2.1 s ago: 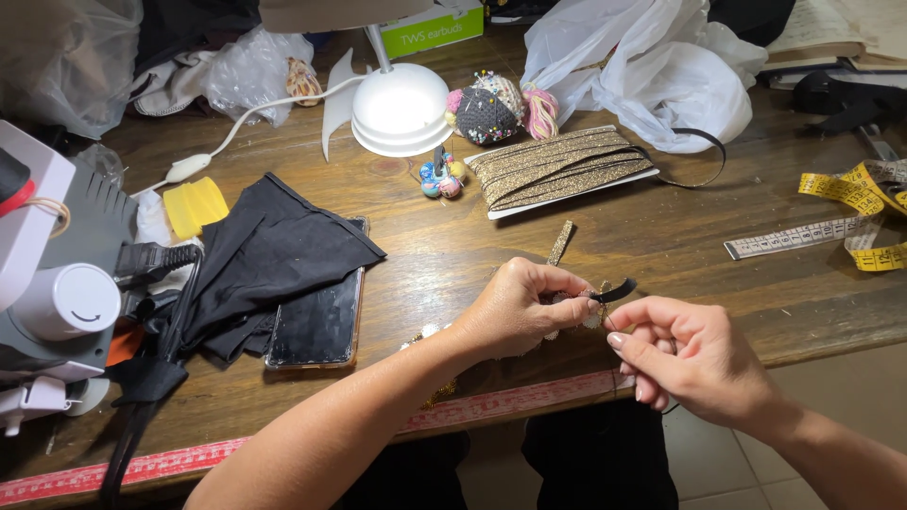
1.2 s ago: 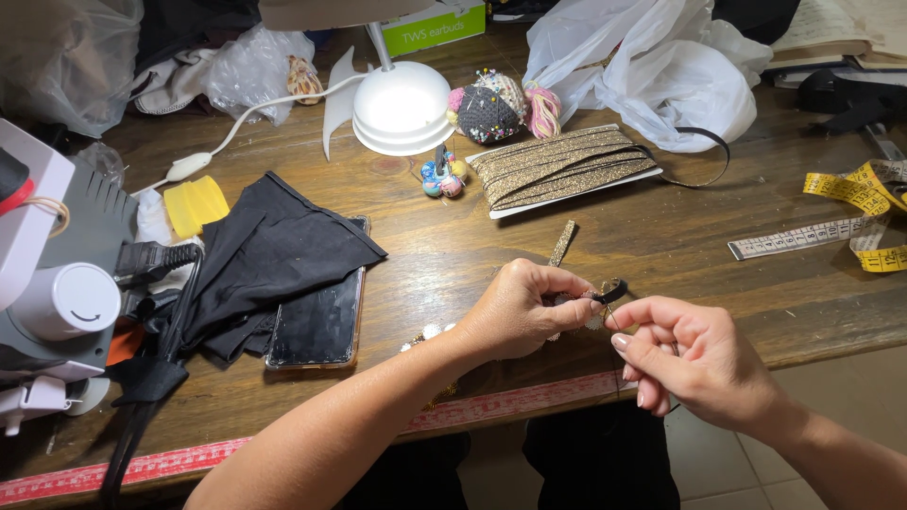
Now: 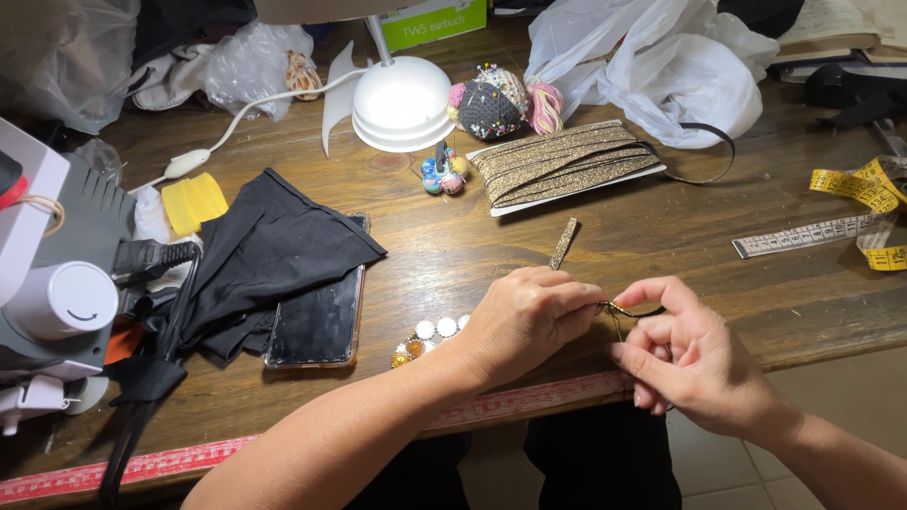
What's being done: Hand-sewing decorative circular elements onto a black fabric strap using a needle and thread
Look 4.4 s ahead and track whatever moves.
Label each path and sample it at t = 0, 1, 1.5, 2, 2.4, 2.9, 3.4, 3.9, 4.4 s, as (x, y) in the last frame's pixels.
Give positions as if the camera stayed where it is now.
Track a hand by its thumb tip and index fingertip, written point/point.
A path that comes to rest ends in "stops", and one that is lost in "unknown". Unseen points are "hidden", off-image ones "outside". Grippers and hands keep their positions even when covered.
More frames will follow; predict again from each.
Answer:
black and gold fabric strap: (621, 309) (617, 289) (628, 297) (630, 301) (633, 309) (632, 307) (635, 316) (631, 315) (614, 295)
sewing needle with dark thread: (618, 329) (613, 306) (614, 290) (616, 279) (610, 276) (650, 175) (700, 106) (674, 125) (631, 285)
left hand: (595, 307)/(602, 299) (594, 296)/(579, 314) (608, 318)/(602, 311) (603, 301)/(609, 295) (601, 304)/(606, 295) (598, 311)/(605, 310) (598, 324)/(609, 318) (600, 323)/(597, 327) (593, 307)/(591, 307)
right hand: (613, 350)/(618, 307) (609, 326)/(618, 282) (617, 315)/(625, 281) (632, 297)/(626, 292) (611, 282)/(613, 287) (655, 162)/(649, 179) (702, 105)/(722, 91) (673, 122)/(684, 109) (637, 302)/(637, 301)

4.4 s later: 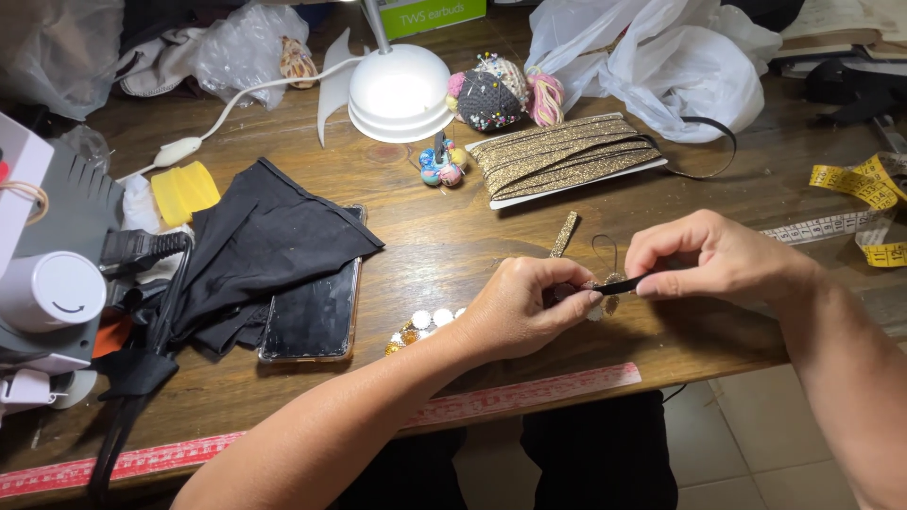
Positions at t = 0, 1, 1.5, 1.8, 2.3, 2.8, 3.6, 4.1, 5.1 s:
black and gold fabric strap: (616, 286) (629, 271) (616, 282) (625, 268) (628, 248) (628, 248) (599, 280) (592, 287) (590, 287)
chain of white and amber circular ornaments: (431, 324) (429, 321) (428, 321) (428, 320) (442, 349) (440, 349) (439, 366) (425, 318) (425, 319)
sewing needle with dark thread: (633, 276) (664, 250) (658, 244) (655, 240) (650, 234) (651, 232) (616, 262) (592, 282) (594, 280)
left hand: (596, 298)/(593, 298) (590, 297)/(586, 304) (592, 297)/(595, 296) (587, 290)/(586, 299) (560, 284)/(543, 289) (558, 284)/(537, 293) (570, 280)/(592, 282) (598, 301)/(578, 299) (577, 289)/(576, 297)
right hand: (640, 293)/(640, 292) (666, 260)/(674, 266) (631, 288)/(614, 266) (628, 286)/(621, 281) (660, 241)/(650, 238) (662, 240)/(652, 239) (608, 290)/(580, 266) (601, 291)/(593, 288) (609, 281)/(599, 276)

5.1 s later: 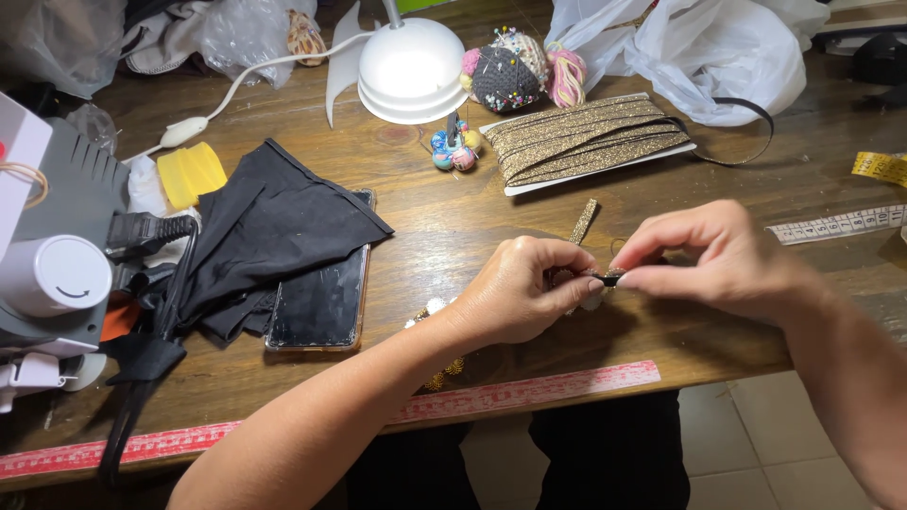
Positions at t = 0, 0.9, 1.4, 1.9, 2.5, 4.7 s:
black and gold fabric strap: (609, 280) (633, 283) (631, 283) (634, 271) (624, 273) (624, 260)
sewing needle with dark thread: (614, 273) (748, 37) (619, 252) (827, 29) (615, 262) hidden
left hand: (596, 283)/(594, 291) (604, 285)/(614, 287) (604, 278)/(609, 282) (604, 271)/(605, 284) (602, 275)/(604, 289) (599, 265)/(607, 264)
right hand: (630, 275)/(620, 269) (731, 47)/(735, 42) (634, 239)/(624, 240) (807, 32)/(808, 39) (632, 256)/(617, 253) outside

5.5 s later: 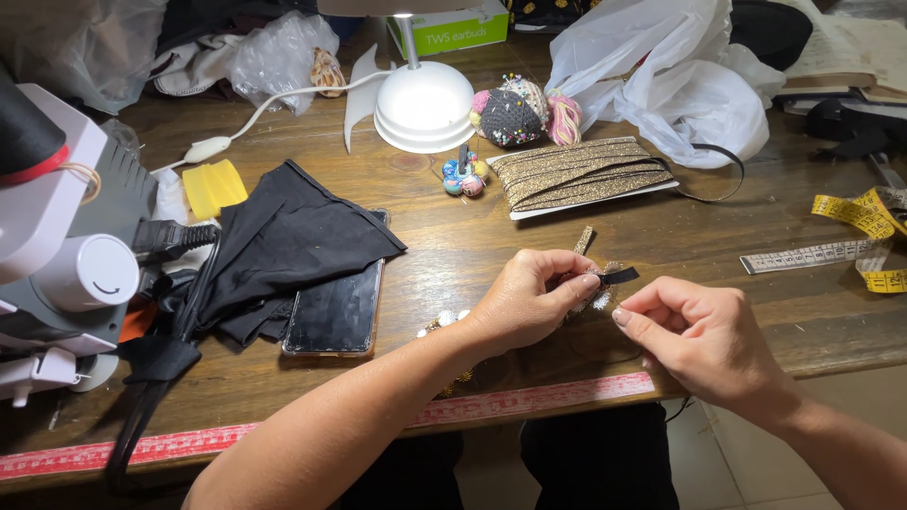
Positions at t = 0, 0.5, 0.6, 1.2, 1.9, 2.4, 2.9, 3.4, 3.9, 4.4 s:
black and gold fabric strap: (614, 276) (622, 278) (615, 282) (616, 283) (621, 292) (626, 289) (620, 288) (621, 293) stops
sewing needle with dark thread: (612, 305) (613, 306) (613, 302) (605, 301) (622, 272) (619, 257) (734, 123) (604, 273) (605, 277) (603, 282)
right hand: (619, 316)/(623, 326) (618, 323)/(621, 315) (617, 322)/(633, 289) (603, 322)/(611, 278) (612, 318)/(635, 282) (619, 239)/(617, 246) (727, 121)/(734, 121) (627, 264)/(611, 273) (625, 260)/(613, 278) (632, 263)/(609, 285)

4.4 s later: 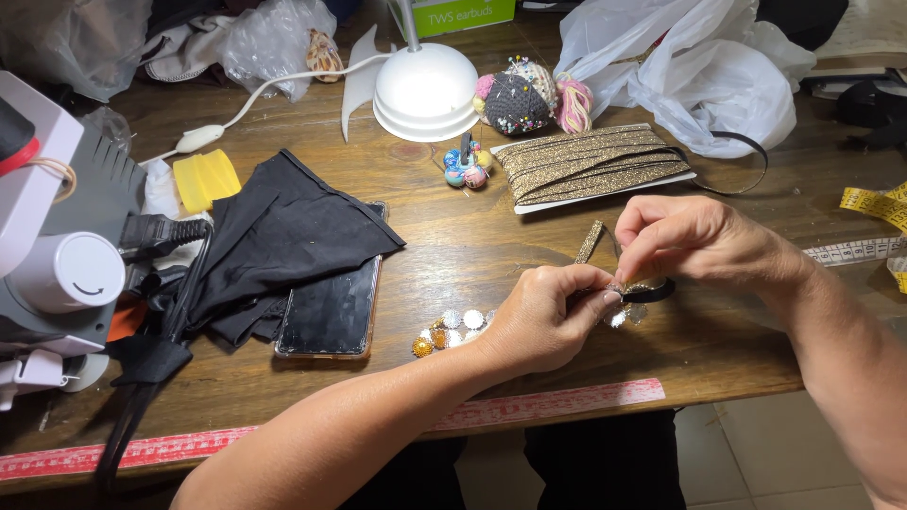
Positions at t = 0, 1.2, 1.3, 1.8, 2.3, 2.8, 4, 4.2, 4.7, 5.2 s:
black and gold fabric strap: (642, 295) (635, 290) (627, 289) (622, 267) (632, 278) (628, 273) (628, 265) (629, 261) (617, 253) (607, 252)
sewing needle with dark thread: (618, 282) (618, 274) (615, 278) (687, 263) (648, 287) (622, 304) (615, 292) (618, 287) (608, 278) (605, 276)
left hand: (617, 296)/(613, 307) (615, 291)/(613, 301) (613, 289)/(613, 294) (604, 273)/(604, 286) (610, 284)/(616, 286) (608, 278)/(610, 289) (600, 276)/(603, 273) (604, 277)/(602, 271) (598, 272)/(592, 270) (589, 263)/(592, 261)
right hand: (650, 263)/(624, 285) (641, 271)/(618, 266) (639, 295)/(613, 269) (678, 278)/(682, 269) unknown

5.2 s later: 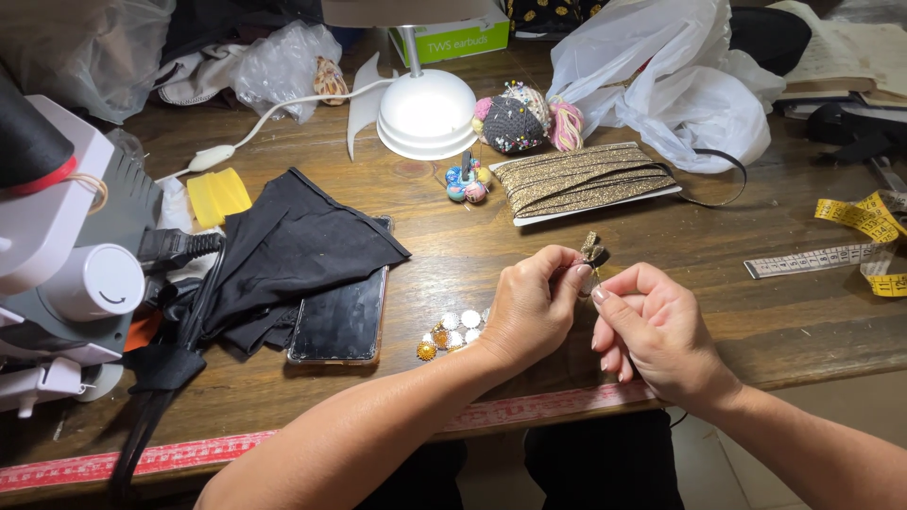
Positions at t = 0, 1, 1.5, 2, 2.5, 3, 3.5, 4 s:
black and gold fabric strap: (597, 258) (600, 259) (608, 251) (614, 277) (625, 273) (618, 280) (622, 284) (625, 290)
sewing needle with dark thread: (595, 280) (592, 285) (598, 282) (601, 286) (609, 280) (613, 283) (605, 267) (646, 174)
left hand: (580, 268)/(583, 267) (577, 270)/(586, 267) (580, 268)/(588, 263) (589, 271)/(590, 268) (596, 283)/(599, 280) (599, 286)/(603, 285) (600, 290)/(603, 287) (604, 293)/(603, 302)
right hand: (600, 292)/(601, 297) (600, 293)/(596, 298) (600, 298)/(610, 268) (598, 302)/(605, 271) (610, 290)/(621, 256) (620, 297)/(641, 274) (616, 271)/(609, 271) (646, 178)/(642, 186)

